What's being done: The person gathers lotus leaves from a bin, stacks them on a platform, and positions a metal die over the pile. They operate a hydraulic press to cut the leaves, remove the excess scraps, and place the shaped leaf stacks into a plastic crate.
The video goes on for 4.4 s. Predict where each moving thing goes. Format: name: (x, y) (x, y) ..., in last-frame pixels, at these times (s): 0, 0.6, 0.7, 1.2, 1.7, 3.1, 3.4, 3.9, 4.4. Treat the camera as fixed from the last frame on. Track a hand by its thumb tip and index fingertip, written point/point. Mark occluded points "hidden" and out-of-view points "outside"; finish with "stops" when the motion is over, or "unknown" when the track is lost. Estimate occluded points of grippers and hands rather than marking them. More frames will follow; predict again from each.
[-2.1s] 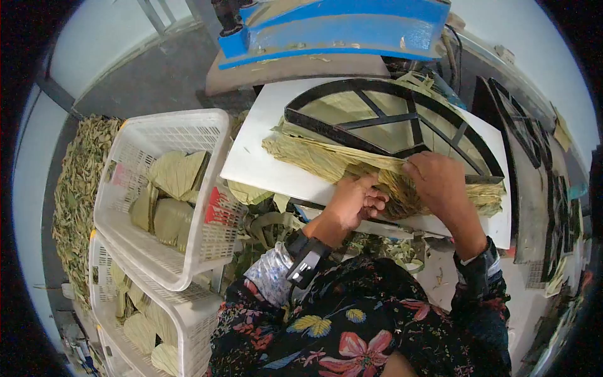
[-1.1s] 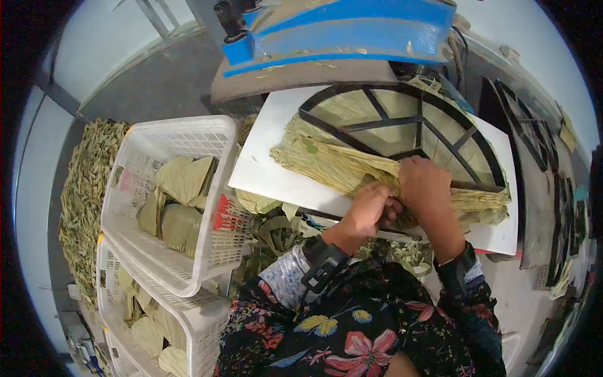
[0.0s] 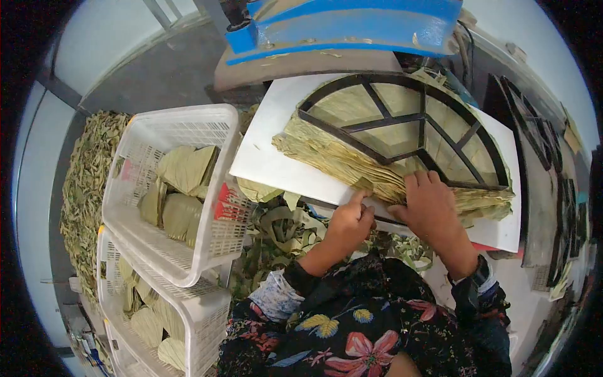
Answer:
black fan-shaped metal cutting die: (422, 117) (420, 118) (420, 118) (420, 119) (421, 119) (427, 121) (445, 126) (438, 127) (431, 126)
stack of lotus leaves: (388, 146) (385, 148) (385, 147) (388, 148) (388, 150) (411, 151) (447, 161) (456, 161) (460, 166)
left hand: (372, 209)/(370, 195) (380, 188)/(386, 196) (379, 187)/(385, 193) (383, 208)/(380, 196) (383, 179)/(387, 189) (375, 213)/(371, 207) (407, 227)/(395, 220) (468, 212)/(494, 185) (468, 197)/(481, 187)
right hand: (403, 203)/(412, 187) (408, 191)/(411, 184) (409, 193)/(412, 186) (404, 192)/(411, 187) (404, 189)/(410, 184) (408, 204)/(411, 200) (420, 216)/(421, 201) (471, 239)/(479, 225) (469, 232)/(482, 214)

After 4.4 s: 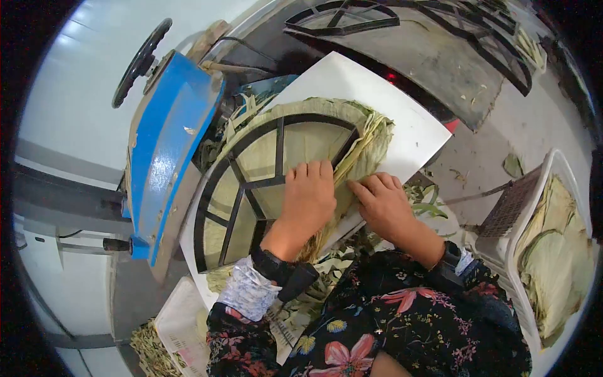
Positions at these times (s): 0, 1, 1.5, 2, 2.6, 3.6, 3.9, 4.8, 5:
stack of lotus leaves: (283, 188) (291, 170) (285, 166) (285, 167) (287, 173) (268, 207) (269, 209) (258, 205) (269, 200)
left hand: (323, 191)/(324, 167) (322, 189)/(324, 165) (318, 179)/(316, 161) (327, 184)/(321, 153) (346, 204)/(330, 158) (224, 246)/(215, 226) (146, 269)/(142, 264) (289, 287)/(269, 257) (309, 276)/(285, 249)
right hand: (365, 205)/(354, 183) (374, 207)/(370, 187) (367, 202)/(356, 187) (367, 197)/(354, 181) (376, 203)/(368, 191) (317, 267)/(285, 238) (306, 273)/(281, 251) (260, 237)/(243, 208) (274, 234)/(254, 218)

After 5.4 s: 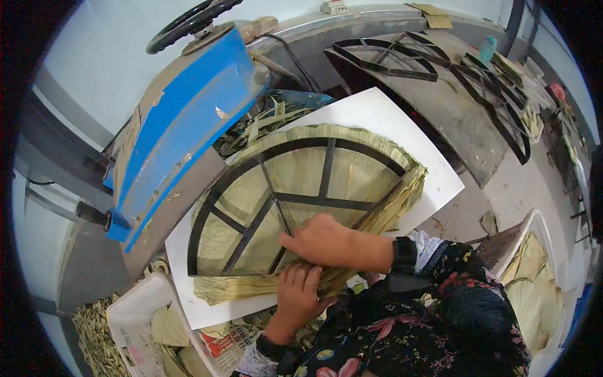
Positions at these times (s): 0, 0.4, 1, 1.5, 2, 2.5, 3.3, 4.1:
blue hydraulic press swing arm: (181, 130) (181, 130) (181, 130) (178, 135) (178, 167) (211, 173) (233, 164) (244, 157)
stack of lotus leaves: (300, 209) (293, 214) (294, 214) (298, 213) (310, 208) (387, 177) stops
left hand: (332, 295)/(319, 266) (329, 292)/(318, 264) (237, 300)/(231, 288) (82, 195)/(82, 196) (87, 240)/(86, 235) (80, 252)/(87, 238) (113, 271)/(112, 251) (111, 277)/(117, 253)
right hand: (300, 246)/(292, 238) (311, 245)/(298, 238) (310, 273)/(293, 256) (324, 291)/(311, 281) (326, 291)/(309, 282) (174, 303)/(156, 256) (246, 253)/(236, 266) (320, 198)/(280, 211)

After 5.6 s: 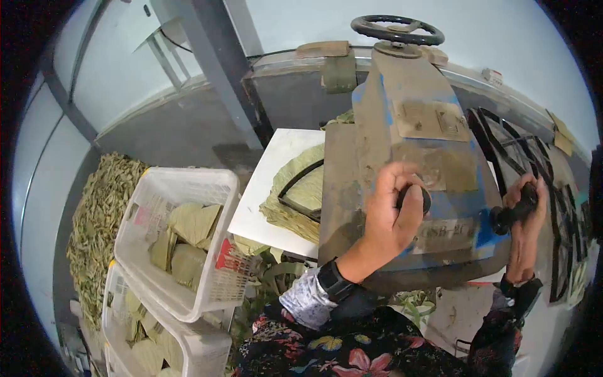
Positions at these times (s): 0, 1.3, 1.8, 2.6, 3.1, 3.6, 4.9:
black fan-shaped metal cutting die: (301, 190) (301, 190) (301, 190) (301, 190) (379, 185) (386, 189) (521, 223)
blue hydraulic press swing arm: (424, 151) (329, 86) stops
stack of lotus leaves: (297, 196) (381, 208) (388, 200) (388, 200) (388, 200) (388, 200) (388, 214)
bunch of lotus leaf scraps: hidden hidden (320, 243) (353, 215) hidden hidden hidden
left hand: (410, 191)/(412, 169) (361, 263)/(372, 240) (285, 295)/(273, 269) (335, 222)/(326, 188) (251, 335)/(253, 329) (356, 206)/(375, 191) (413, 272)/(426, 249)
right hand: (540, 178)/(523, 190) (470, 203)/(477, 202) (385, 288)/(380, 275) (361, 191)/(367, 183) (408, 204)/(415, 187) (404, 208)/(408, 202) (535, 250)/(538, 250)

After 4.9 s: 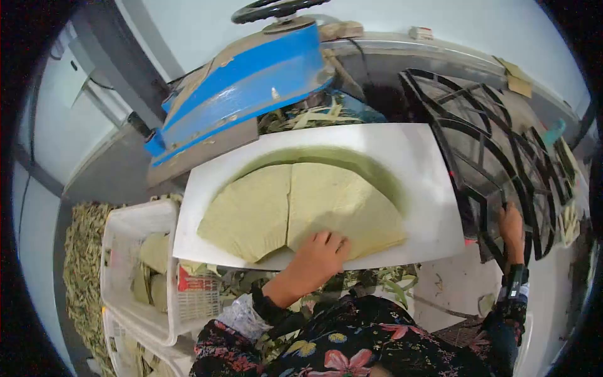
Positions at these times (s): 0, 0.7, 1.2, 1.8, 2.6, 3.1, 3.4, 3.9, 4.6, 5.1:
black fan-shaped metal cutting die: (482, 179) (469, 158) (487, 166) stops
stack of lotus leaves: (306, 209) (297, 182) (261, 207) (277, 229) (154, 278) (156, 253) stops
left hand: (338, 267)/(344, 241) (248, 221)/(238, 203) (224, 250)/(219, 243) (221, 302)/(224, 282) (136, 313)/(133, 314) (199, 310)/(197, 298) (322, 352)/(329, 343) outside outside outside
right hand: (501, 209)/(506, 207) (441, 167)/(449, 143) (240, 166)/(238, 145) (250, 230)/(257, 213) (243, 256)/(232, 235) (225, 299)/(226, 276) (372, 376)/(383, 362) outside outside outside

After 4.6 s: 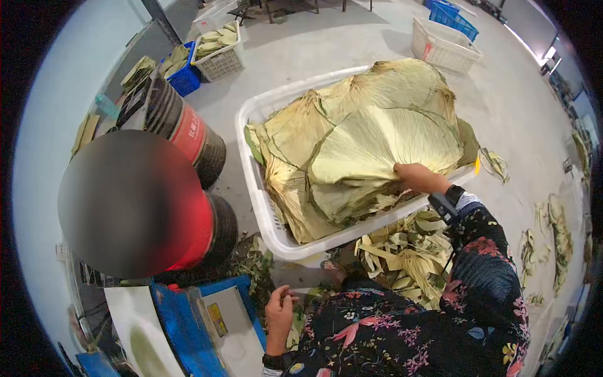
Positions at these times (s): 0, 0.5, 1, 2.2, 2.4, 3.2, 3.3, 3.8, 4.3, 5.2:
stack of large whole lotus leaves: (386, 149) (393, 145) (388, 154) (87, 300) (107, 353) outside outside outside outside outside
left hand: (287, 296)/(287, 287) (296, 291)/(296, 282) (294, 294)/(294, 285) outside/(145, 363) outside outside outside outside outside outside
right hand: (403, 187)/(401, 173) (402, 181)/(401, 177) (411, 167)/(410, 161) (209, 227)/(186, 213) (152, 268)/(146, 262) (187, 368)/(182, 353) (180, 363)/(174, 345) (113, 352)/(103, 335) (121, 330)/(116, 325) (139, 361)/(131, 350)

